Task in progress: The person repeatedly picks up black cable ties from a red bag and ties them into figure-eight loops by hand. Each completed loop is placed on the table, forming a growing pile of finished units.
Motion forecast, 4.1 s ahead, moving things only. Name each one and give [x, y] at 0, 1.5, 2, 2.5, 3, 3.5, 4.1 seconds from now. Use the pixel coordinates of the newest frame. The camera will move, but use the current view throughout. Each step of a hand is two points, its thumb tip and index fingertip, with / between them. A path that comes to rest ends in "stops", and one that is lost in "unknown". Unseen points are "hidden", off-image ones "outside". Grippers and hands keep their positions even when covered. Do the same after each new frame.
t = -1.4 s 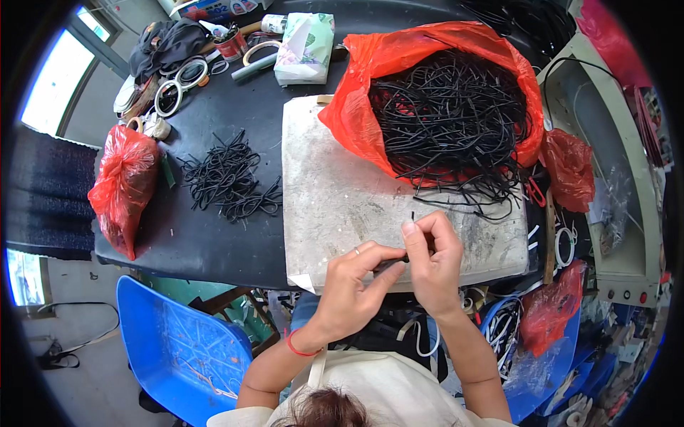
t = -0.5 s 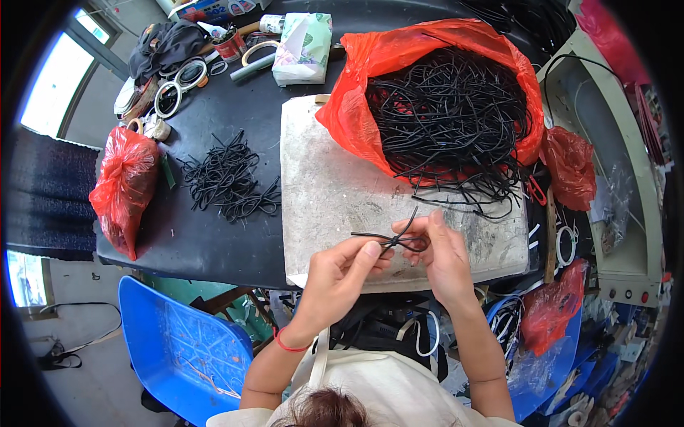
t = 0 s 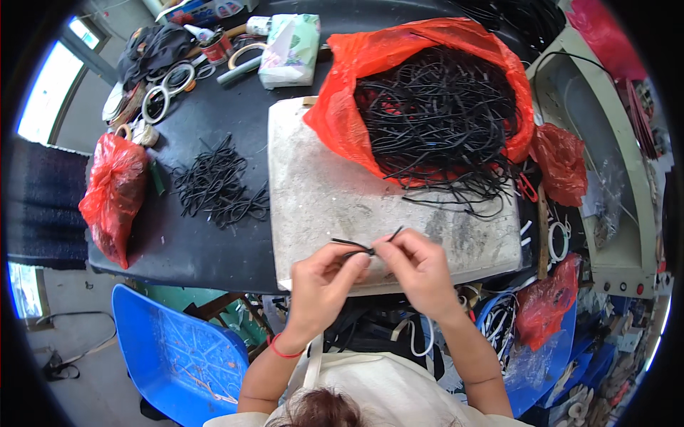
black cord tie: [371, 251] [256, 200] stops
black cord tie: hidden [335, 234] [357, 252] [363, 260] [357, 250] [363, 246] [375, 268]
left hand: [361, 260]/[362, 251] [328, 232]/[338, 232] [354, 252]/[368, 256] [351, 262]/[356, 252] [347, 259]/[356, 241] [355, 254]/[352, 239] [371, 280]/[357, 241]
right hand: [381, 250]/[378, 246] [376, 256]/[370, 237] [380, 261]/[373, 245] [395, 277]/[382, 261] [381, 268]/[369, 253] [371, 259]/[370, 259] [376, 238]/[378, 241]

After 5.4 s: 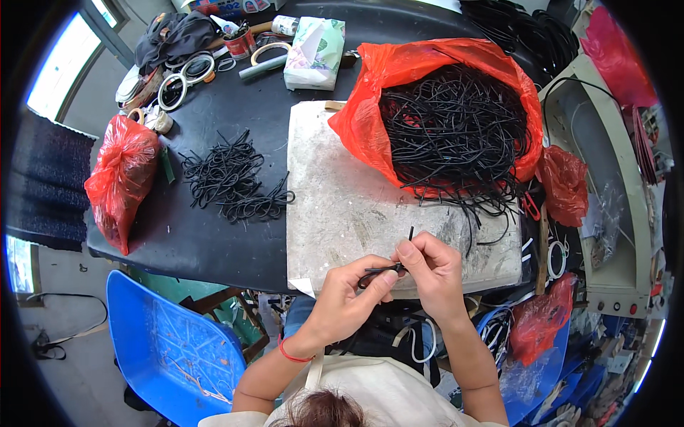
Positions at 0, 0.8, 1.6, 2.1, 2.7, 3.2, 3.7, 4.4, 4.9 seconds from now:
black cord tie: [395, 267] [390, 257] [386, 268] [388, 274] [366, 237] [394, 257] [402, 251] [390, 247] [385, 247]
left hand: [394, 275]/[399, 270] [384, 264]/[388, 264] [388, 268]/[397, 263] [385, 271]/[393, 272] [356, 241]/[360, 229] [386, 263]/[391, 263] [374, 257]/[377, 253] [376, 255]/[373, 253] [371, 251]/[379, 245]
right hand: [401, 245]/[398, 260] [399, 268]/[392, 255] [395, 255]/[389, 244] [401, 246]/[393, 252] [421, 239]/[411, 234] [400, 240]/[405, 253] [403, 236]/[409, 243] [394, 240]/[391, 244] [412, 238]/[386, 251]

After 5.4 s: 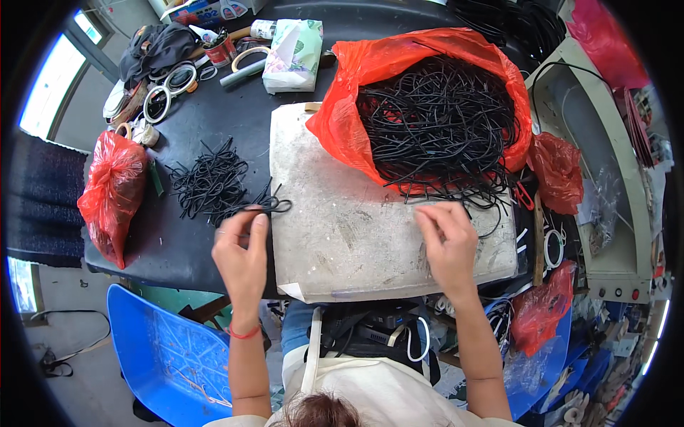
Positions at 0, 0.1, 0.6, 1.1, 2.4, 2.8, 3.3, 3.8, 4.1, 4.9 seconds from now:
black cord tie: hidden [430, 202] [387, 247] [369, 261] [353, 246] [367, 257] [366, 252] [361, 253] [365, 258] [384, 272]
left hand: [262, 217]/[255, 211] [246, 217]/[226, 200] [375, 257]/[385, 238] [355, 262]/[369, 271] [345, 241]/[358, 244] [356, 256]/[366, 261] [358, 261]/[371, 248] [353, 259]/[350, 244] [357, 265]/[340, 244] [380, 286]/[385, 268]
right hand: [419, 219]/[422, 205] [425, 207]/[429, 192] [399, 262]/[394, 251] [394, 263]/[379, 248] [384, 259]/[378, 245] [385, 260]/[384, 244] [386, 264]/[379, 254] [369, 266]/[373, 263] [371, 256]/[378, 254] [384, 235]/[387, 244]

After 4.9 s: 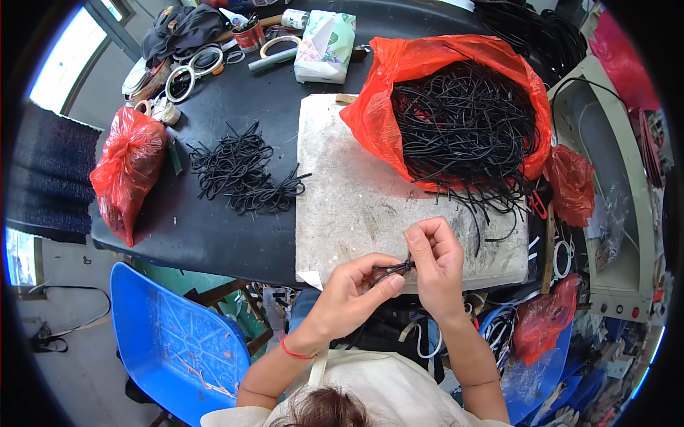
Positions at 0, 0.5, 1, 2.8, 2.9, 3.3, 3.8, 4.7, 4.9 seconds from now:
black cord tie: [406, 265] [405, 254] [401, 249] [402, 252] [402, 252] [397, 245] [404, 259] [391, 242] [391, 243]
left hand: [402, 278]/[407, 261] [394, 272]/[400, 258] [392, 256]/[393, 257] [394, 263]/[394, 254] [393, 262]/[394, 254] [388, 250]/[393, 250] [398, 268]/[401, 264] [340, 242]/[341, 221] [370, 255]/[378, 240]
right hand: [410, 228]/[411, 238] [416, 240]/[411, 242] [404, 262]/[402, 252] [414, 258]/[410, 252] [414, 260]/[410, 253] [413, 256]/[404, 251] [411, 240]/[414, 258] [436, 243]/[440, 240] [410, 263]/[414, 255]

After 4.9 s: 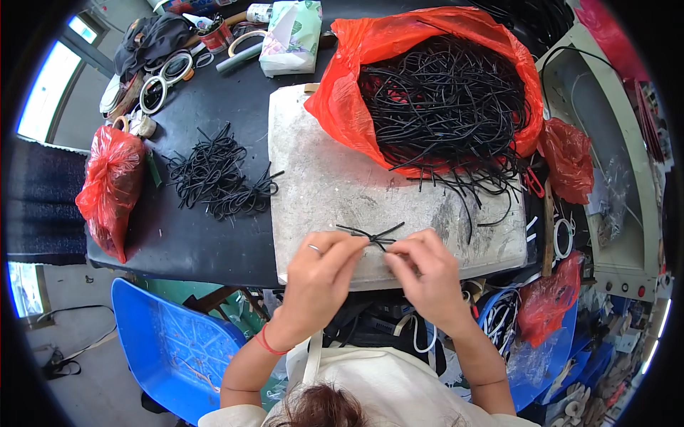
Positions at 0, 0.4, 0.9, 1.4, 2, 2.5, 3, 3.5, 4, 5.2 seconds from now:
black cord tie: [373, 238] [378, 240] [375, 239] [380, 240] [381, 242] [254, 179] hidden hidden hidden hidden
black cord tie: hidden hidden hidden hidden hidden hidden [455, 187] [412, 250] [387, 219] [357, 234]
left hand: [351, 253]/[358, 237] [370, 249]/[374, 240] [351, 244]/[358, 230] [372, 247]/[376, 236] [372, 252]/[379, 224] [262, 202]/[256, 173] [274, 203]/[277, 180] [384, 260]/[389, 253] [367, 253]/[379, 248] [350, 236]/[362, 231]
right hand: [396, 257]/[399, 248] [384, 253]/[393, 251] [389, 253]/[397, 246] [384, 251]/[394, 250] [432, 231]/[433, 224] [436, 231]/[437, 225] [447, 190]/[448, 179] [459, 240]/[456, 227] [415, 223]/[422, 212] [378, 252]/[371, 240]

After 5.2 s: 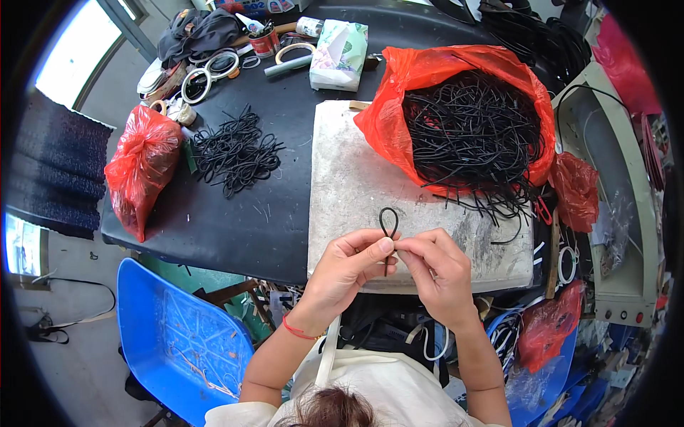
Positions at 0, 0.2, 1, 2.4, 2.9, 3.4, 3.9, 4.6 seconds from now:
black cord tie: [389, 237] [368, 234] [409, 260] [407, 266] [409, 266] [399, 253] [395, 256] [403, 266]
left hand: [383, 238]/[393, 236] [368, 226]/[377, 229] [390, 268]/[398, 259] [401, 277]/[394, 245] [403, 283]/[408, 269] [390, 262]/[396, 258] [389, 261]/[391, 261] [396, 267]/[407, 263]
right hand: [406, 255]/[402, 243] [417, 257]/[413, 244] [423, 255]/[419, 246] [412, 240]/[408, 244] [416, 238]/[415, 245] [409, 260]/[406, 252] [412, 276]/[400, 260] [410, 249]/[404, 242]

